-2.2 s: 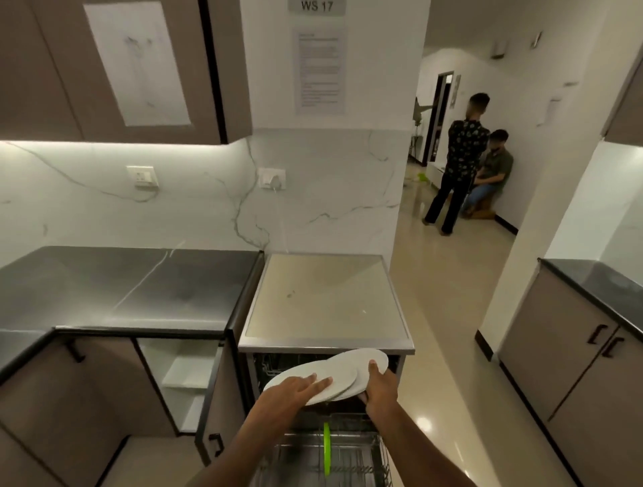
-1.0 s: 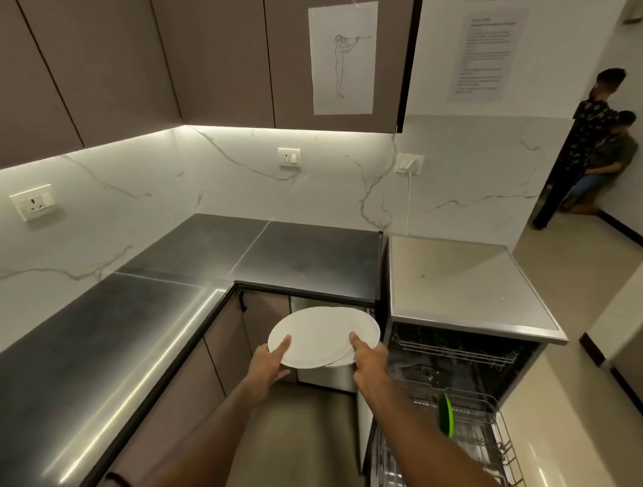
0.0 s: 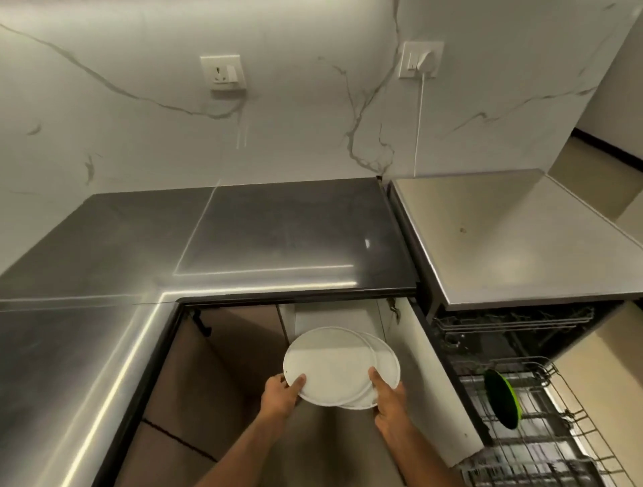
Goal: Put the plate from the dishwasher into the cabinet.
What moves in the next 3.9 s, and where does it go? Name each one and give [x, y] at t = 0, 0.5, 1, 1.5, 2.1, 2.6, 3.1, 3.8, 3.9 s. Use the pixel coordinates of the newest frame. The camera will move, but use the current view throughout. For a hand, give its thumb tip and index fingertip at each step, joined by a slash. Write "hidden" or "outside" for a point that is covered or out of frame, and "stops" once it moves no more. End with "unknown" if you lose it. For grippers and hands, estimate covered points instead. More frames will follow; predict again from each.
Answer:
pair of white plates: [341, 367] [340, 337] [337, 323] [334, 315] [340, 324] stops
left hand: [306, 382]/[296, 380] [319, 342]/[311, 338] [332, 343]/[328, 318] [331, 332]/[322, 312] [334, 336]/[327, 312] [340, 282]/[321, 241] [348, 156]/[300, 70] outside/[443, 439] unknown
right hand: [366, 374]/[379, 372] [356, 341]/[366, 337] [353, 319]/[368, 320] [358, 316]/[371, 314] [347, 330]/[354, 312] [390, 266]/[408, 228] [490, 160]/[526, 102] unknown

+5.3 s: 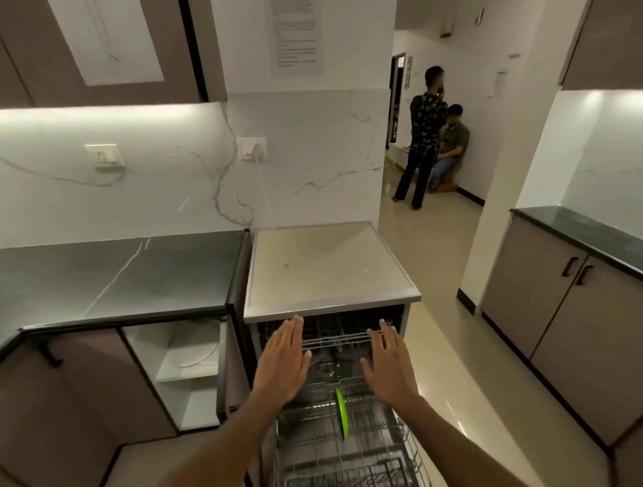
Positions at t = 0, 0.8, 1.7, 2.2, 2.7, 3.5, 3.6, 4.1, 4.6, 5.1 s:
green plate: [342, 413] [340, 406] [326, 346] [190, 324] [94, 357] [157, 395] [167, 404] [203, 398] [211, 393] [213, 393]
left hand: [311, 348]/[299, 314] [334, 427]/[330, 407] [313, 336]/[313, 342] [152, 320]/[162, 318] [56, 358]/[61, 345] [134, 390]/[139, 388] [148, 402]/[152, 399] [195, 402]/[197, 391] [206, 401]/[203, 391] [217, 406]/[210, 390]
right hand: [363, 357]/[372, 329] [342, 419]/[347, 412] [331, 356]/[352, 342] [209, 317]/[215, 317] [120, 352]/[137, 349] [178, 395]/[187, 394] [181, 398]/[193, 401] [214, 395]/[219, 393] [212, 404]/[222, 388] [218, 403]/[230, 391]

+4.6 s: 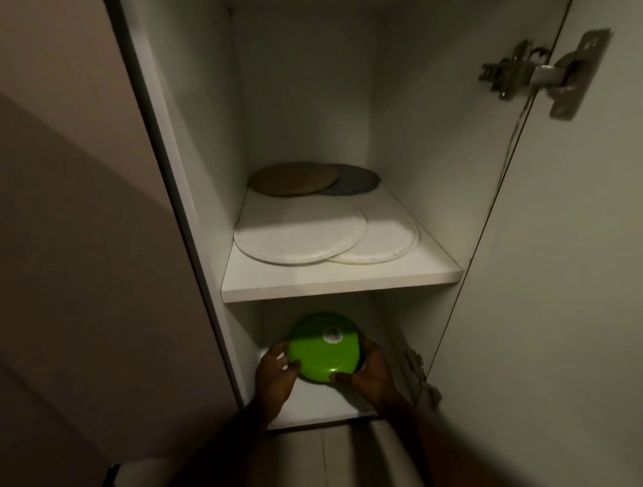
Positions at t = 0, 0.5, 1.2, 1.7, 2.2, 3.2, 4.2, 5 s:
green plate: [325, 348] [324, 353] [322, 333] [327, 320] stops
left hand: [302, 369]/[291, 348] [332, 379]/[305, 347] [313, 373]/[304, 347] [321, 366]/[311, 341] [316, 371]/[310, 337] [392, 235]/[355, 167] unknown
right hand: [331, 373]/[344, 339] [329, 373]/[342, 350] [327, 367]/[333, 339] [325, 362]/[329, 335] [326, 388]/[333, 353] [416, 257]/[426, 140] unknown

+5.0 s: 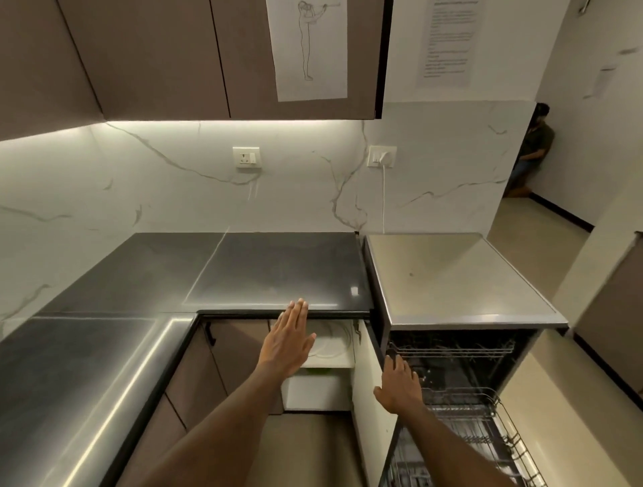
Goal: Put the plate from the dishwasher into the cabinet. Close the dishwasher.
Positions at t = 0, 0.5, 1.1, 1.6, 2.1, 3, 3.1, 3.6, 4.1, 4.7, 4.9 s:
brown cabinet door with white inside: [373, 407] [373, 406] [326, 387] [324, 378] [321, 372] [321, 364] stops
left hand: [314, 333]/[303, 300] [319, 350]/[310, 327] [297, 354]/[294, 364] [271, 318]/[274, 340] [251, 294]/[266, 312] [262, 284]/[267, 307] [270, 285]/[273, 305] [320, 328]/[310, 298] [374, 355]/[364, 316] [486, 457]/[468, 406] [517, 481]/[497, 428]
right hand: [375, 387]/[391, 354] [368, 381]/[376, 379] [301, 352]/[307, 352] [296, 332]/[297, 330] [292, 324]/[294, 317] [303, 312]/[308, 316] [307, 308]/[314, 312] [349, 319]/[361, 297] [413, 349]/[425, 322] [547, 463]/[547, 419] outside/[578, 450]

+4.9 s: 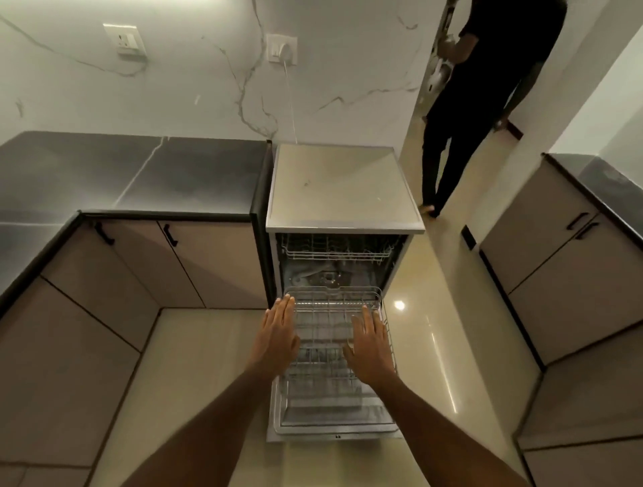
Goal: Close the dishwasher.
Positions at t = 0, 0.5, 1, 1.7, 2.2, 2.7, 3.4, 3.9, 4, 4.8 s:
lower wire dishwasher rack: [332, 339] [332, 339] [332, 339] [336, 331] [333, 307] [331, 288] [330, 279] stops
left hand: [295, 333]/[290, 299] [342, 384]/[332, 352] [325, 394]/[324, 369] [326, 370]/[326, 352] [326, 341]/[330, 321] [334, 318]/[330, 300] [337, 306]/[330, 279] [328, 329]/[333, 313] [330, 346]/[334, 328] [341, 386]/[339, 374]
right hand: [343, 344]/[354, 315] [372, 388]/[378, 360] [355, 395]/[358, 375] [354, 370]/[350, 354] [348, 346]/[350, 326] [337, 324]/[346, 300] [336, 305]/[343, 281] [341, 356]/[341, 331] [345, 362]/[346, 337] [348, 403]/[356, 380]

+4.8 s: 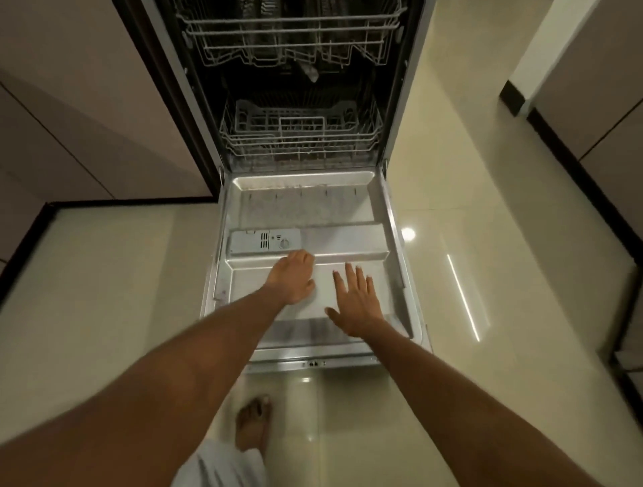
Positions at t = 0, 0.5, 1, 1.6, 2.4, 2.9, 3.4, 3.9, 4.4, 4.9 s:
silver dishwasher door: [309, 266] [309, 266] [310, 271] [304, 223] [301, 102] [299, 64] [298, 63] [295, 49] stops
left hand: [312, 279]/[310, 260] [285, 350]/[284, 384] [258, 352]/[273, 360] [232, 245]/[243, 286] outside outside outside outside outside outside
right hand: [327, 306]/[340, 269] [322, 371]/[334, 323] [299, 397]/[314, 337] [299, 296]/[307, 222] [272, 26]/outside outside outside outside outside outside

